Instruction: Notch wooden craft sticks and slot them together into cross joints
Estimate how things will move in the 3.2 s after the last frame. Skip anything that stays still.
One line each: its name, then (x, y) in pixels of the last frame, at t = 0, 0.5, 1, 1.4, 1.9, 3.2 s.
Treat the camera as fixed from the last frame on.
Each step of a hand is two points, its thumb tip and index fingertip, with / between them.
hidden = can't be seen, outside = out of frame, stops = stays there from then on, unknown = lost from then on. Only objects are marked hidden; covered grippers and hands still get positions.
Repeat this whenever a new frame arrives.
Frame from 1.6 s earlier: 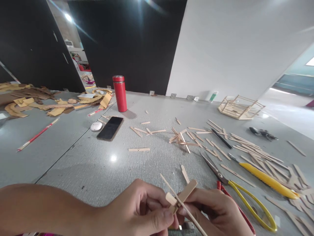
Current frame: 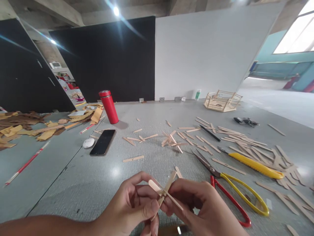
left hand: (160, 203)/(158, 193) (158, 209)/(162, 192) (157, 206)/(157, 197) (158, 204)/(159, 192) (156, 199)/(149, 187) (164, 192)/(156, 203)
right hand: (159, 205)/(162, 210) (159, 207)/(160, 214) (157, 212)/(159, 222) (157, 213)/(161, 219) (157, 204)/(162, 218) unknown

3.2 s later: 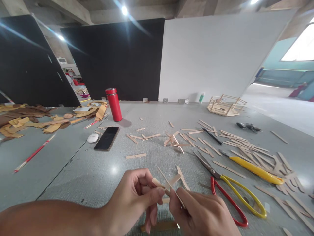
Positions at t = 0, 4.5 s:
wooden craft stick cross assembly: (170, 188) (169, 196)
left hand: (168, 187)/(159, 197) (173, 214)/(169, 201)

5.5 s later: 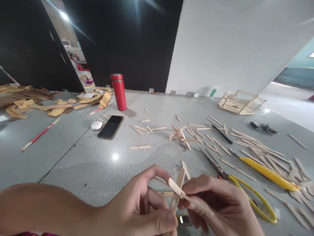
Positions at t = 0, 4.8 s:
wooden craft stick cross assembly: (179, 192) (173, 190)
left hand: (178, 217)/(173, 189) (176, 192)/(169, 188)

